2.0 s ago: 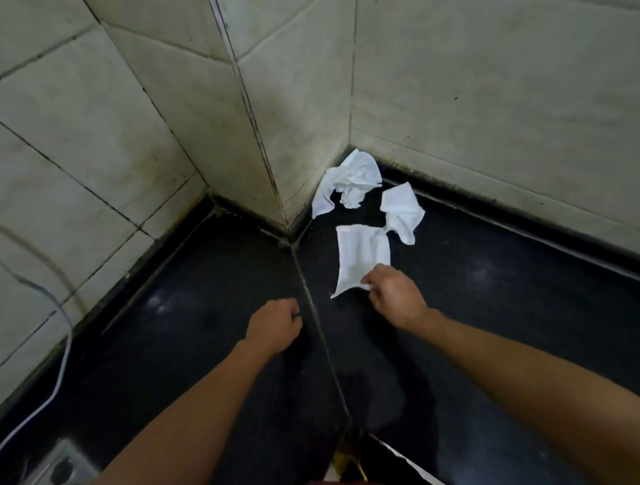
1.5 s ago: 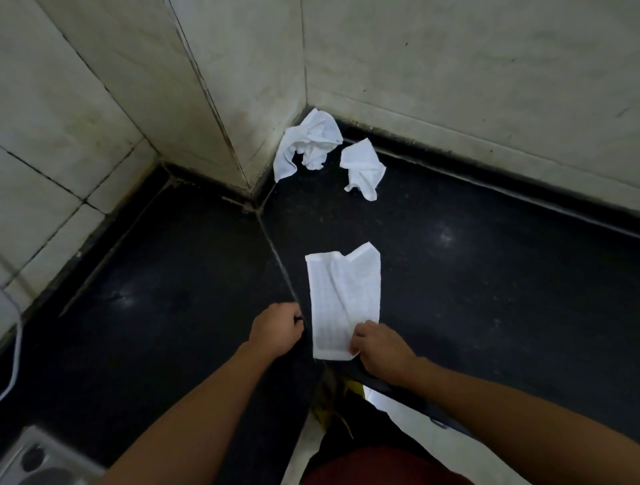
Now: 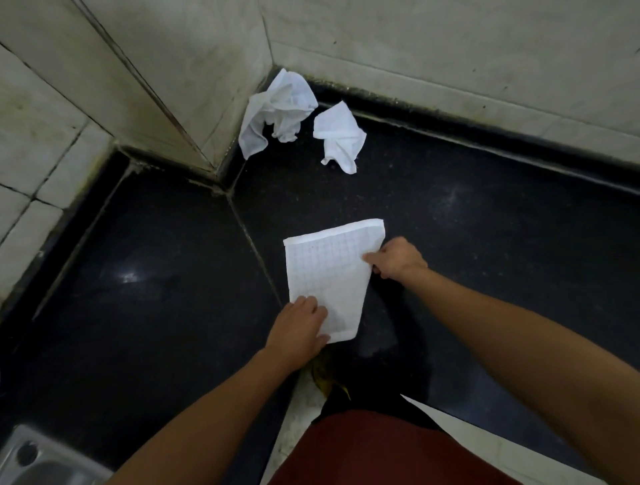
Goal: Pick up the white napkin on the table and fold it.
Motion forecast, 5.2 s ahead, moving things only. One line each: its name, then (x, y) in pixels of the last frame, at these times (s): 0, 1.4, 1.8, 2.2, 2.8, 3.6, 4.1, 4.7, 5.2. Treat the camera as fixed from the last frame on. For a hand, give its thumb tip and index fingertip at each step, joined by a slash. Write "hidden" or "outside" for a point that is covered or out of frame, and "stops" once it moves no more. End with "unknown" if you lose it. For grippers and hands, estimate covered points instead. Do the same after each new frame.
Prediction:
white cloth napkin: (331, 277) (350, 290) (351, 289) (351, 287) (348, 299) (350, 270) (352, 267) (348, 268) (348, 270)
left hand: (330, 331)/(326, 312) (331, 320)/(324, 313) (310, 285)/(310, 256) (332, 348)/(329, 344) (312, 357)/(315, 355) (293, 254)/(297, 254) (309, 257)/(310, 250) (311, 296)/(313, 294) (304, 290)/(302, 261)
right hand: (361, 254)/(376, 267) (392, 291)/(409, 285) (383, 262)/(376, 245) (387, 341)/(381, 326) (408, 356)/(412, 346) (393, 246)/(401, 255) (392, 237)/(396, 237) (407, 276)/(411, 279) (384, 253)/(394, 257)

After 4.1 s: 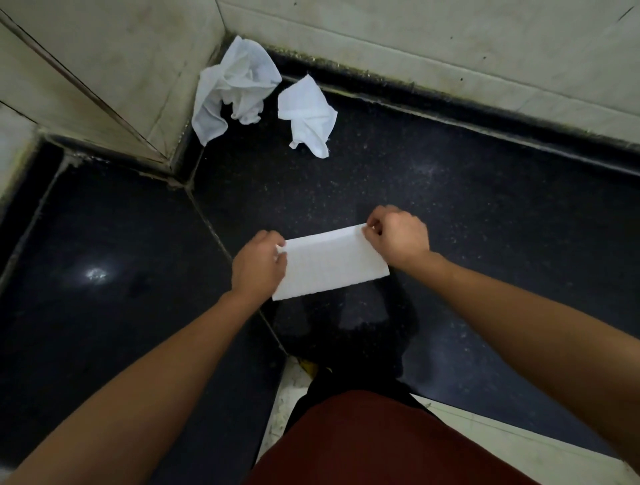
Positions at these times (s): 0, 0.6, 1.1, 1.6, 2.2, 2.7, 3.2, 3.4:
white cloth napkin: (328, 261) (324, 262) (324, 263) (291, 275) (287, 274) (293, 270) (294, 277) (290, 277)
left hand: (281, 253)/(281, 246) (287, 294)/(289, 293) (278, 288)/(274, 257) (237, 299)/(231, 288) (262, 297)/(259, 274) (278, 295)/(267, 256) (258, 309)/(255, 297) (253, 314)/(252, 306)
right hand: (368, 226)/(372, 225) (385, 265)/(390, 268) (361, 244)/(371, 247) (280, 266)/(285, 266) (289, 255)/(292, 255) (319, 259)/(320, 259) (290, 261)/(294, 245) (291, 266)/(292, 254)

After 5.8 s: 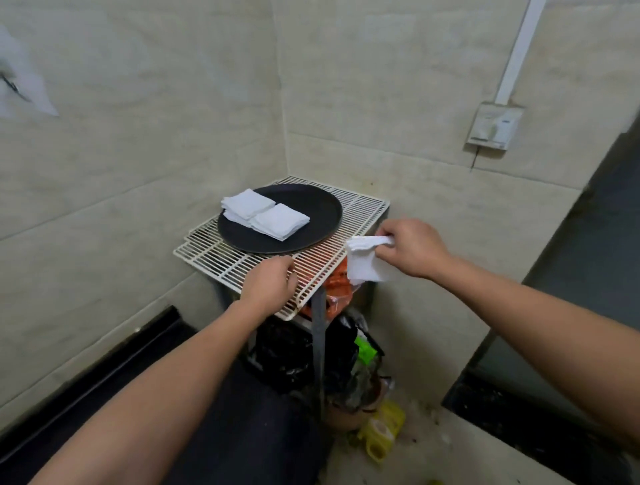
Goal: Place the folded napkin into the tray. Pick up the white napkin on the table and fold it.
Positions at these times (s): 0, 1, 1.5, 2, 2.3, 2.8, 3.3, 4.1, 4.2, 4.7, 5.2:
white cloth napkin: (367, 259) (281, 207) (276, 218) (269, 226) (267, 229) (272, 214) (272, 214) hidden hidden hidden hidden
left hand: (295, 271)/(290, 272) (281, 213)/(283, 225) (281, 224)/(283, 233) (269, 226)/(264, 234) (259, 239)/(252, 242) (250, 271)/(243, 275) outside unknown
right hand: (379, 246)/(377, 243) (286, 180)/(279, 181) (269, 197)/(259, 198) (269, 212)/(259, 212) (266, 219)/(251, 214) (254, 214)/(244, 214) (247, 475)/(223, 477) unknown

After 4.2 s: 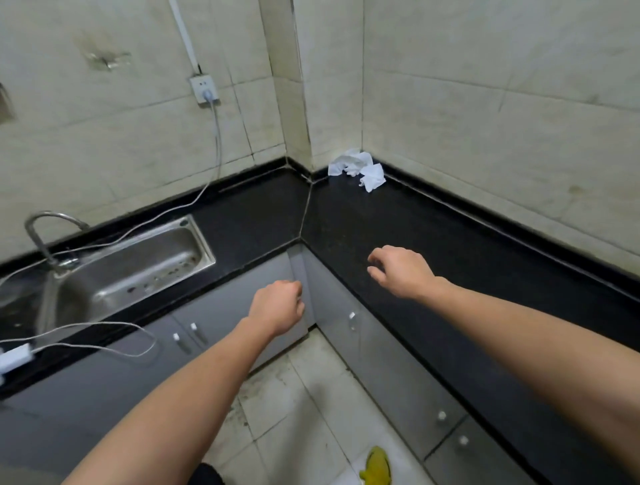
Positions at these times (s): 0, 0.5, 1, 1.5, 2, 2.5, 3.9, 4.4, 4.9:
white cloth napkin: (372, 177) (372, 177) (372, 177) (372, 177) (369, 178) (342, 199) (352, 231) (353, 236) (358, 227)
left hand: (299, 297)/(294, 294) (271, 216)/(269, 218) (265, 172)/(263, 173) (286, 178)/(285, 180) (291, 188)/(290, 191) (289, 192)/(290, 194) (332, 229)/(326, 226) (345, 217)/(343, 215) (340, 206)/(348, 204)
right hand: (368, 265)/(369, 260) (326, 195)/(327, 193) (322, 176)/(326, 178) (348, 179)/(353, 182) (354, 181)/(358, 183) (341, 192)/(345, 183) (371, 217)/(383, 223) (367, 227)/(370, 228) (389, 208)/(390, 201)

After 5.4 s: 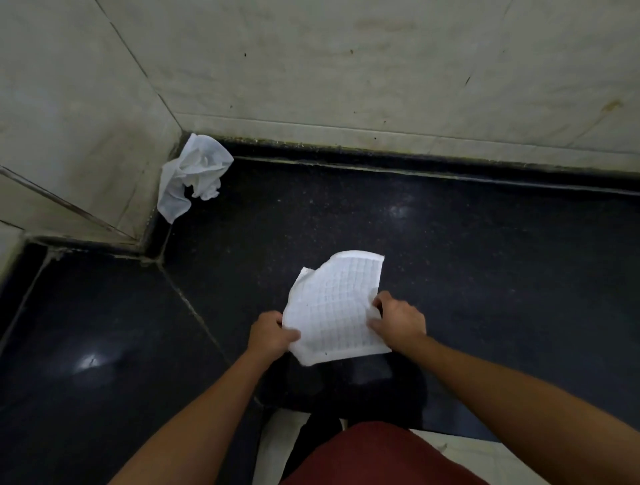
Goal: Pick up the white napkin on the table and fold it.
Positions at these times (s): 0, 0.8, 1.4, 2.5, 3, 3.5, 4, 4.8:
white cloth napkin: (335, 310) (334, 320) (332, 311) (342, 321) (334, 305) (336, 305) (335, 305) (330, 309)
left hand: (298, 335)/(289, 330) (294, 278)/(292, 278) (310, 364)/(310, 356) (280, 316)/(284, 316) (280, 292)/(283, 290) (283, 301)/(283, 297) (298, 329)/(281, 318) (302, 327)/(299, 299)
right hand: (370, 318)/(378, 303) (364, 309)/(359, 280) (368, 356)/(363, 343) (386, 301)/(392, 305) (374, 278)/(380, 278) (380, 282)/(384, 284) (378, 302)/(391, 296) (365, 316)/(348, 285)

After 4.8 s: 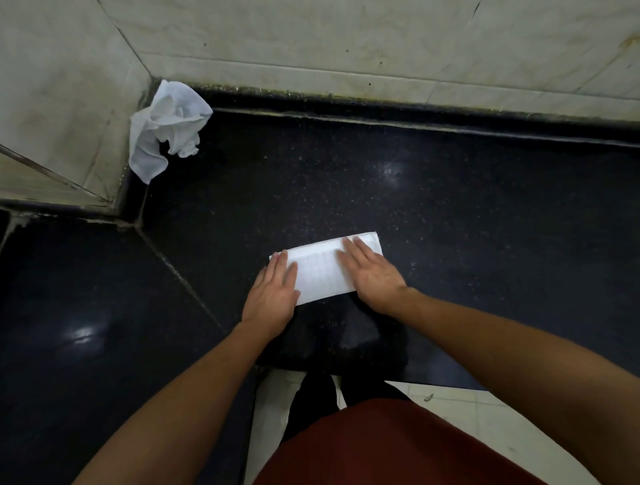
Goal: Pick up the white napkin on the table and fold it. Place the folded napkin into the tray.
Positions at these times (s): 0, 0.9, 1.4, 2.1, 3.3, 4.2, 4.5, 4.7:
white cloth napkin: (324, 269) (331, 270) (305, 277) (295, 278) (301, 277) (316, 259) (404, 252) (528, 275)
left hand: (296, 288)/(292, 261) (295, 293)/(285, 259) (251, 308)/(247, 288) (256, 299)/(258, 282) (272, 292)/(270, 271) (262, 262)/(261, 258) (337, 225)/(336, 217) (452, 229)/(446, 217)
right hand: (360, 276)/(343, 245) (372, 255)/(378, 257) (303, 263)/(310, 258) (302, 252)/(301, 251) (296, 256)/(303, 231) (322, 250)/(319, 242) (427, 243)/(422, 232) (568, 282)/(567, 267)

